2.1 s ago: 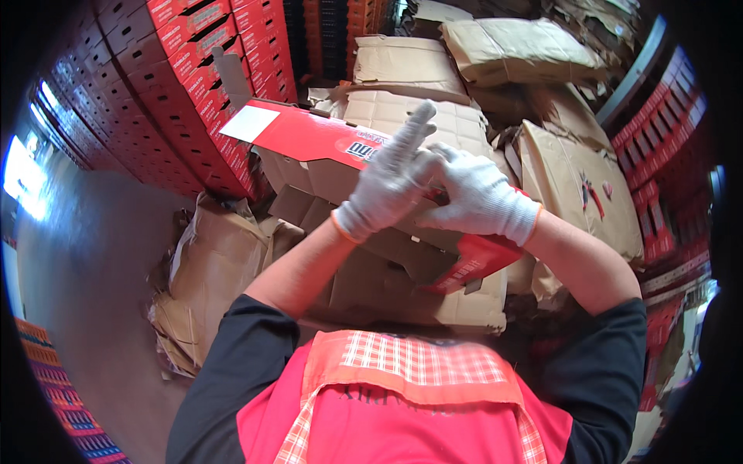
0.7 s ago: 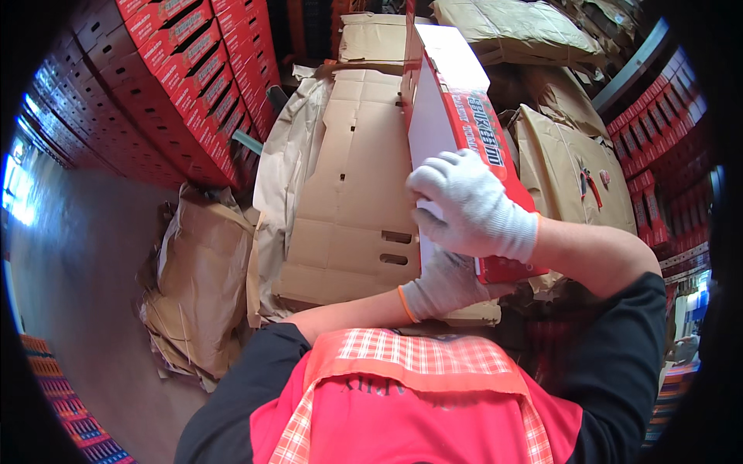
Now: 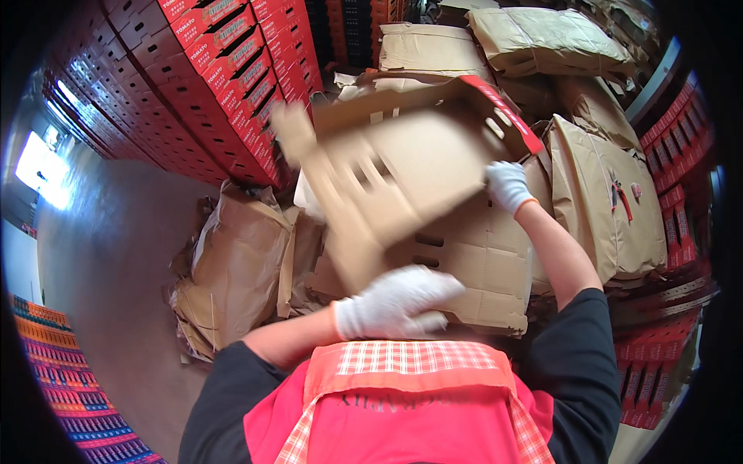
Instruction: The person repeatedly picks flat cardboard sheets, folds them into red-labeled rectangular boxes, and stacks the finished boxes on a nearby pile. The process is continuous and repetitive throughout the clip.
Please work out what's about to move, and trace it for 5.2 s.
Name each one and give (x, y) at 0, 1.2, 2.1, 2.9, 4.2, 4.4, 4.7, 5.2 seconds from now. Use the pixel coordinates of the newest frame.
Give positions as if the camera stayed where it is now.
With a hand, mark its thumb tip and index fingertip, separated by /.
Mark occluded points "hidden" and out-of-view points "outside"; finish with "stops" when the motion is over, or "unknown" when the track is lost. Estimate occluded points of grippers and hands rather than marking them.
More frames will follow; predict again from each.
red cardboard tomato box: (401, 168) (447, 230) (416, 207) (412, 207) (515, 173) (516, 173) (505, 174) (398, 184)
left hand: (427, 315)/(448, 282) (341, 275)/(357, 248) (447, 321)/(461, 304) (512, 272)/(495, 198) (542, 301)/(555, 210) (542, 304)/(514, 192) (531, 305)/(527, 225) (325, 256)/(319, 228)
right hand: (490, 184)/(487, 185) (490, 319)/(488, 286) (476, 199)/(477, 163) (511, 168)/(518, 175) (552, 221)/(561, 195) (530, 236)/(539, 223) (491, 217)/(484, 202) (394, 269)/(390, 217)

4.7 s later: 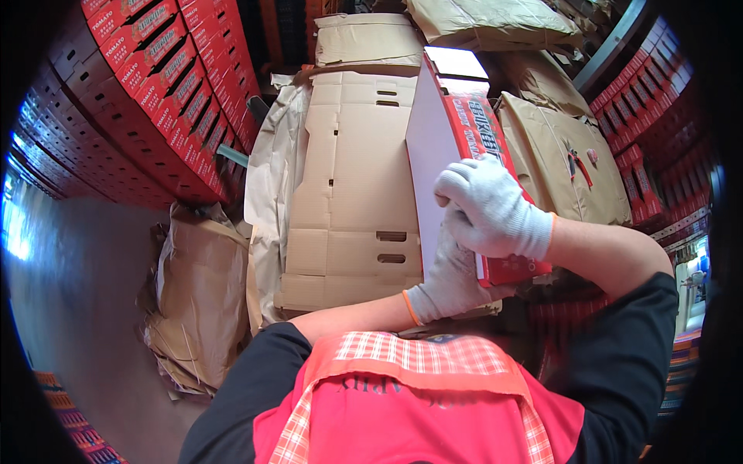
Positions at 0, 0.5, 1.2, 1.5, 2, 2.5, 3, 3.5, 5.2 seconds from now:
red cardboard tomato box: (462, 162) (353, 190) (567, 341) (546, 363) (533, 364) (545, 353) (545, 353) (545, 353) hidden
red cardboard tomato box: (366, 186) (366, 186) (366, 186) (366, 186) (366, 186) (366, 186) (394, 184) (404, 183) (434, 188)
left hand: (508, 290)/(493, 213) (287, 273)/(276, 246) (426, 371)/(427, 369) (458, 384)/(470, 381) (461, 385)/(465, 381) (428, 355)/(424, 355) (293, 189)/(290, 188) (320, 207)/(317, 195) (330, 239)/(326, 223)
right hand: (456, 212)/(448, 198) (361, 276)/(348, 224) (491, 384)/(529, 371) (490, 388)/(514, 380) (480, 385)/(499, 377) (476, 354)/(476, 341) (457, 208)/(485, 203) (458, 226)/(462, 212) (488, 210)/(480, 179)

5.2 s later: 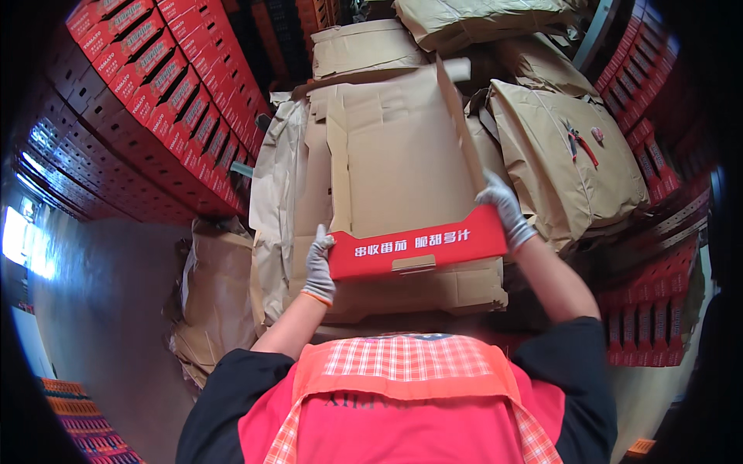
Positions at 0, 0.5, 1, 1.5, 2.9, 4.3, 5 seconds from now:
red cardboard tomato box: (406, 180) (353, 201) (346, 190) (338, 195) (405, 148) (393, 214) (388, 216)
left hand: (328, 240)/(326, 226) (416, 297)/(400, 236) (449, 228)/(410, 161) (352, 150)/(339, 96) (473, 279)/(456, 208) (342, 256)/(328, 247) (308, 253)/(318, 238)
right hand: (477, 198)/(469, 169) (409, 121)/(420, 99) (461, 133)/(478, 136) (391, 208)/(371, 159) (358, 212)/(348, 195) (453, 234)/(459, 215) (454, 245)/(463, 219)

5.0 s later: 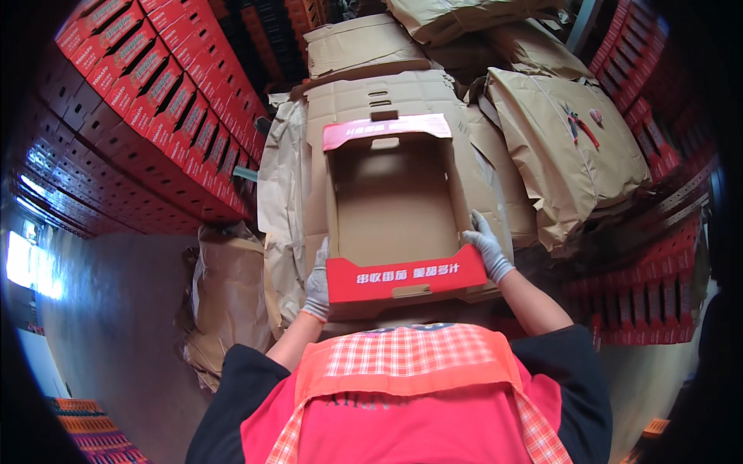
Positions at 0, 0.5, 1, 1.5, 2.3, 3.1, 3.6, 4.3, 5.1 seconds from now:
red cardboard tomato box: (397, 209) (396, 169) (339, 216) (336, 217) (374, 168) (424, 142) (335, 155) (492, 226) (577, 352)
left hand: (320, 252)/(329, 236) (415, 269)/(425, 266) (443, 230)/(400, 165) (451, 246)/(402, 181) (336, 341)/(274, 265) (503, 252)/(449, 159) (387, 264)/(358, 215) (334, 279)/(343, 264) (508, 373)/(522, 366)
right hand: (464, 234)/(471, 208) (462, 184)/(445, 132) (426, 142)/(436, 110) (426, 143)/(445, 147) (465, 144)/(456, 149) (453, 194)/(465, 182) (296, 211)/(294, 191) (465, 333)/(474, 299) (537, 378)/(559, 368)

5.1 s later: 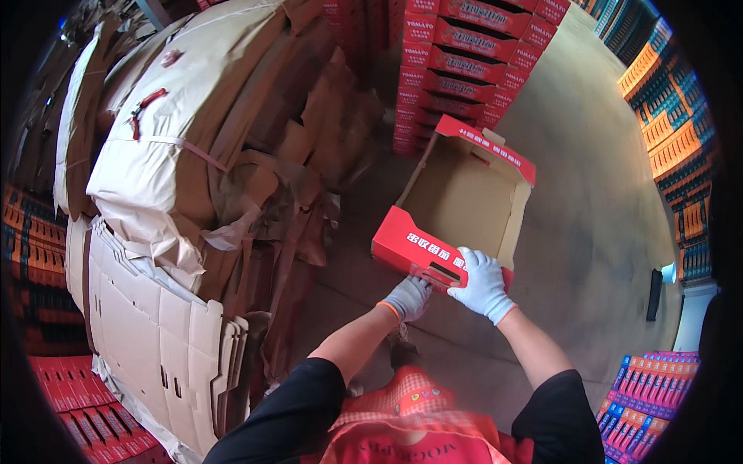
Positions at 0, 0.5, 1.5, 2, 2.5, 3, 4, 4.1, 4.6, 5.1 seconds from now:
red cardboard tomato box: (459, 206) (435, 214) (383, 229) stops
red cardboard tomato box: (145, 336) (145, 336) (176, 337) (180, 339) (149, 342) (173, 373) (154, 398) (147, 409) (135, 392) (142, 405)
left hand: (428, 306)/(433, 280) (397, 387)/(404, 360) (153, 417)/(157, 407) (162, 384)/(141, 379) (148, 412)/(136, 405) outside/(227, 455) (214, 396)/(226, 387) (196, 429)/(185, 413) (106, 408)/(78, 380) (119, 424)/(95, 402)
right hand: (451, 290)/(461, 249) (440, 283)/(443, 240) (165, 286)/(181, 279) (166, 362)/(150, 352) (141, 349)/(126, 347) (231, 410)/(230, 392) (116, 448)/(101, 444) (86, 429)/(74, 418) (69, 371)/(58, 358) (78, 384)/(78, 372)

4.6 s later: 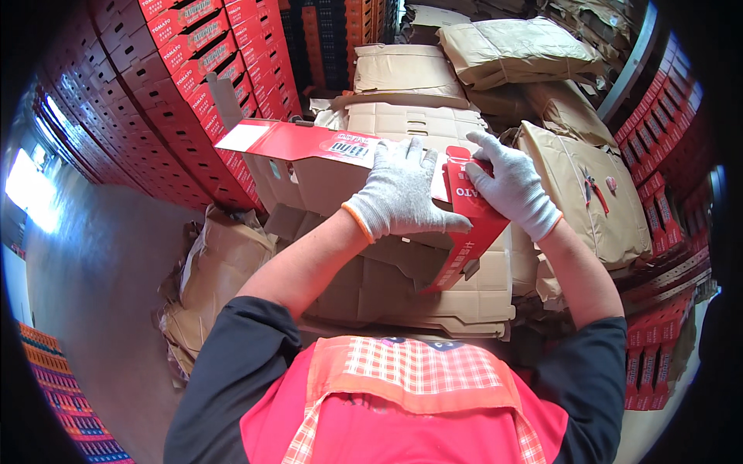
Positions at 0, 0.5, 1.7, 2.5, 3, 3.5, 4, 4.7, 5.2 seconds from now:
red cardboard tomato box: (371, 197) (351, 203) (445, 175) (433, 161) (394, 170) (395, 242) (407, 222) (405, 219) (442, 187)
left hand: (460, 231)/(429, 150) (450, 250)/(425, 186) (450, 272)/(466, 203) (479, 286)/(463, 211) (444, 283)/(415, 212) (299, 253)/(315, 221) (355, 238)/(339, 234) (337, 247)/(333, 230) (395, 271)/(410, 268)
right hand: (471, 164)/(474, 140) (449, 167)/(462, 171) (500, 200)/(493, 199) (417, 210)/(410, 196) (364, 145)/(368, 137) (473, 254)/(459, 242) (454, 244)/(464, 226) (453, 257)/(469, 232) (495, 186)/(490, 153)

